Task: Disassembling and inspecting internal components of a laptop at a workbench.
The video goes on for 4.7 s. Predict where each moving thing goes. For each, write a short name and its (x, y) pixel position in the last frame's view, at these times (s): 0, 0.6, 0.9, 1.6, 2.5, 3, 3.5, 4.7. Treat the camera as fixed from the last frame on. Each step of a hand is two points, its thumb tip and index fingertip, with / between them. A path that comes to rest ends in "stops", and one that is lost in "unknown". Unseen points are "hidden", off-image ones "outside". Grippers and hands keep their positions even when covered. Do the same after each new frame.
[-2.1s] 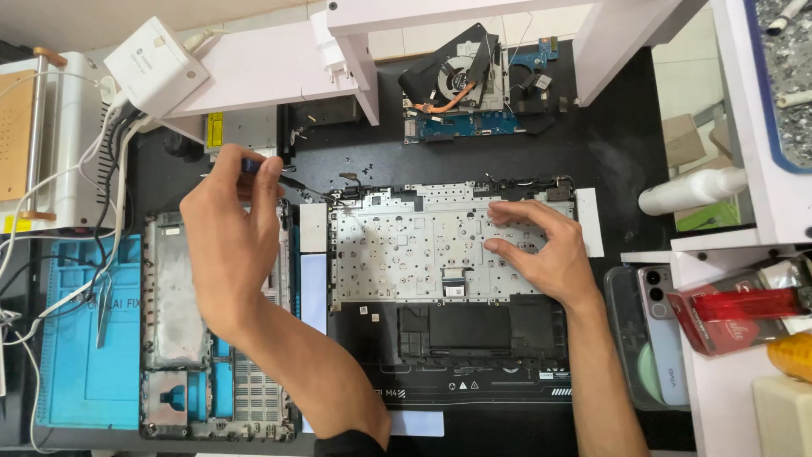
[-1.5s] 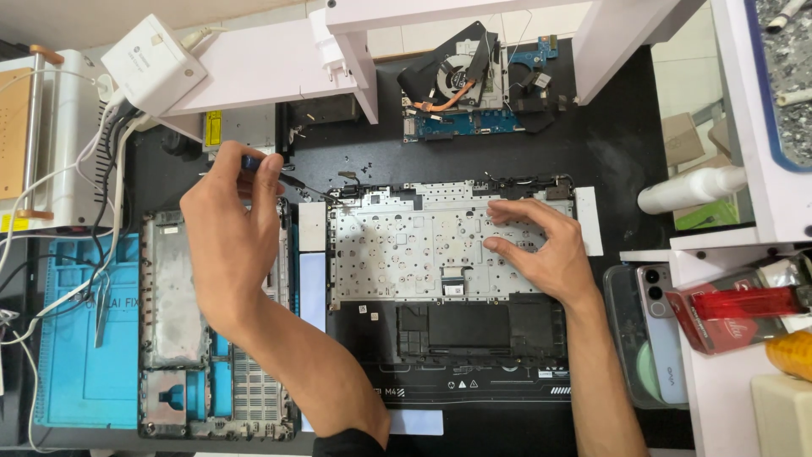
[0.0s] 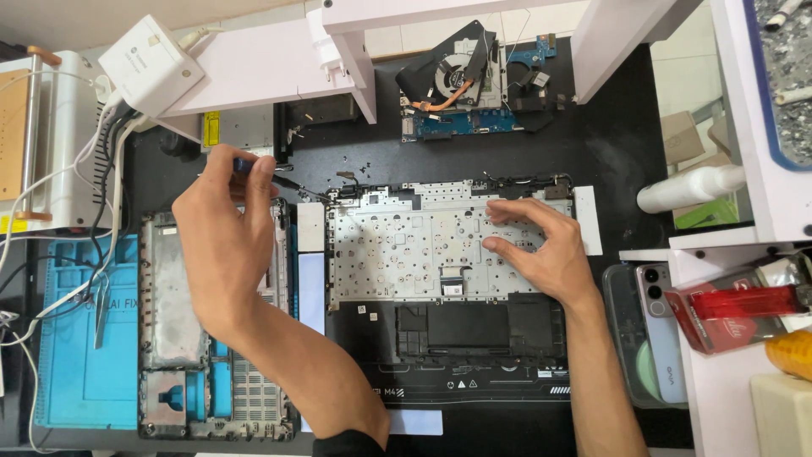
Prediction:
black precision screwdriver with blue cap: (283, 180) (284, 180) (283, 180) (284, 181) (282, 181) (292, 179) (295, 179) (299, 183)
left hand: (267, 157)/(256, 172) (269, 157)/(257, 172) (269, 156)/(257, 172) (266, 157)/(257, 172) (267, 156)/(257, 171) (276, 154)/(265, 166) (280, 155)/(268, 167) (286, 169)/(280, 170)

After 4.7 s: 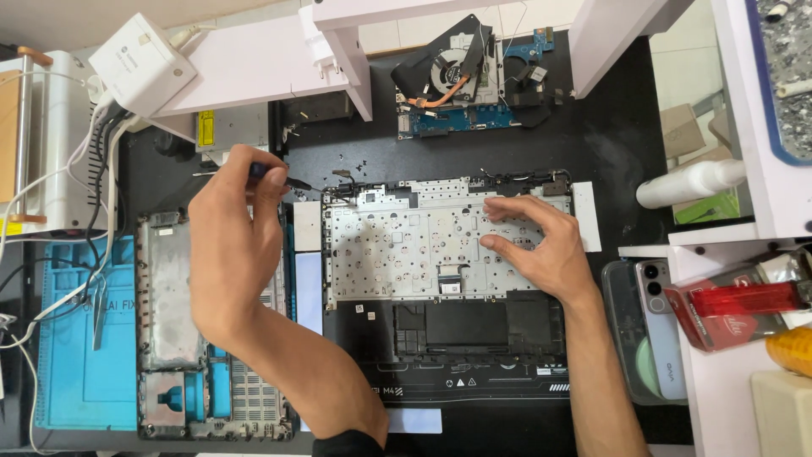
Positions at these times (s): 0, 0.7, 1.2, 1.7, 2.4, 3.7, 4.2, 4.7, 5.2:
black precision screwdriver with blue cap: (293, 183) (291, 199) (307, 201) (308, 195) hidden (300, 170) (298, 178) (309, 178) (315, 175)
left hand: (279, 168)/(273, 169) (276, 196)/(271, 184) (303, 198)/(280, 198) (281, 197)/(283, 189) (315, 197)/(275, 184) (295, 167)/(280, 174) (291, 174)/(281, 172) (302, 171)/(293, 171) (308, 168)/(298, 168)

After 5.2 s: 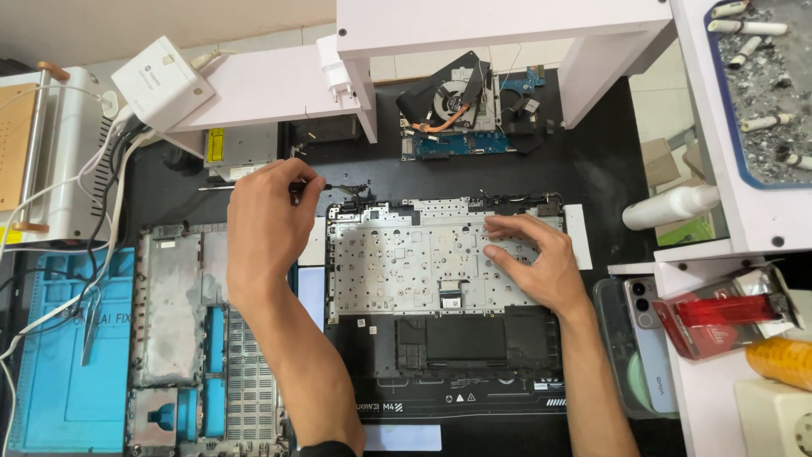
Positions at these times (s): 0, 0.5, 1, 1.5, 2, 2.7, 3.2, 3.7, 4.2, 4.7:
black precision screwdriver with blue cap: (326, 187) (335, 189) (418, 217) (433, 222) (440, 228) (393, 225) (251, 218) (270, 195) (273, 209) (278, 211)
left hand: (321, 180)/(311, 179) (328, 180)/(320, 182) (407, 209)/(404, 201) (426, 215)/(422, 207) (437, 228)/(429, 220) (383, 221)/(377, 213) (242, 202)/(232, 205) (271, 181)/(261, 184) (284, 206)/(281, 199) (273, 201)/(255, 214)
right hand: (486, 251)/(487, 220) (487, 251)/(488, 219) (488, 251)/(490, 228) (492, 250)/(495, 239) (491, 253)/(497, 243) (481, 257)/(492, 226) stops

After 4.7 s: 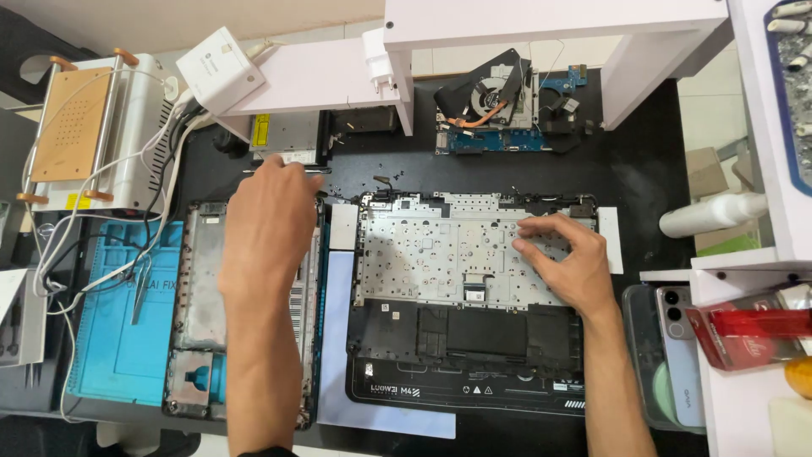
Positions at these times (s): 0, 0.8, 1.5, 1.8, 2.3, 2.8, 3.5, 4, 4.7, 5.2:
black precision screwdriver with blue cap: (320, 194) (311, 184) (332, 175) (306, 161) (318, 156) (323, 157) (316, 143) (315, 144) (315, 156) (309, 168)
left hand: (315, 184)/(298, 196) (297, 182)/(294, 177) (320, 174)/(312, 168) (304, 143)/(290, 149) (308, 139)/(302, 146) (314, 140)/(310, 146) (300, 125)/(301, 135) (300, 127)/(302, 136) (301, 132)/(297, 145) (300, 140)/(293, 158)
right hand: (517, 244)/(523, 224) (471, 241)/(473, 220) (413, 175)/(404, 165) (417, 168)/(410, 151) (391, 170)/(382, 158) (393, 177)/(384, 157) (392, 168)/(386, 154) (391, 168)/(391, 160) (386, 181)/(384, 156) (376, 205)/(379, 174)

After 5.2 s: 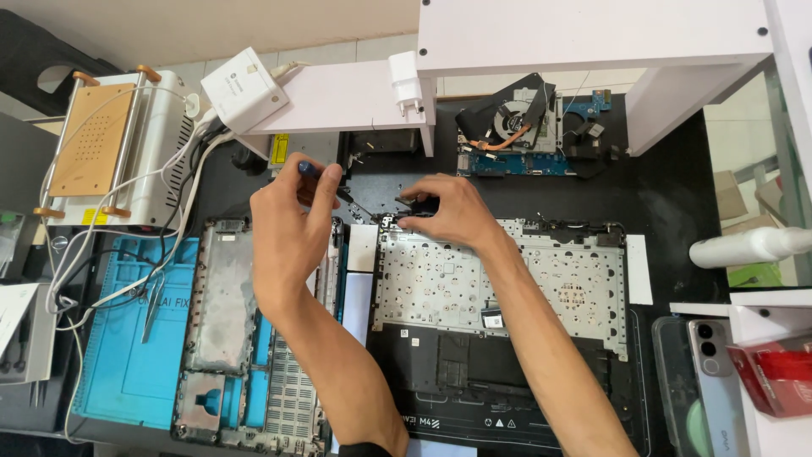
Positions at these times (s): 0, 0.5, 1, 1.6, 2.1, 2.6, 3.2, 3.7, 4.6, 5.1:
black precision screwdriver with blue cap: (341, 193) (347, 196) (349, 212) (353, 208) hidden hidden hidden (338, 177) (361, 177) (367, 176)
left hand: (335, 166)/(325, 182) (344, 174)/(332, 183) (342, 204)/(338, 198) (335, 201)/(333, 200) (361, 209)/(356, 182) (346, 216)/(352, 207) (349, 210)/(347, 213) (328, 174)/(313, 174) (351, 158)/(344, 166) (358, 157)/(349, 165)
right hand: (401, 228)/(404, 197) (401, 228)/(404, 200) (400, 226)/(405, 199) (402, 226)/(407, 198) (420, 185)/(414, 185) (425, 174)/(416, 183) (426, 176)/(416, 182) (431, 192)/(418, 177) (428, 199)/(414, 184) (425, 200)/(411, 183)

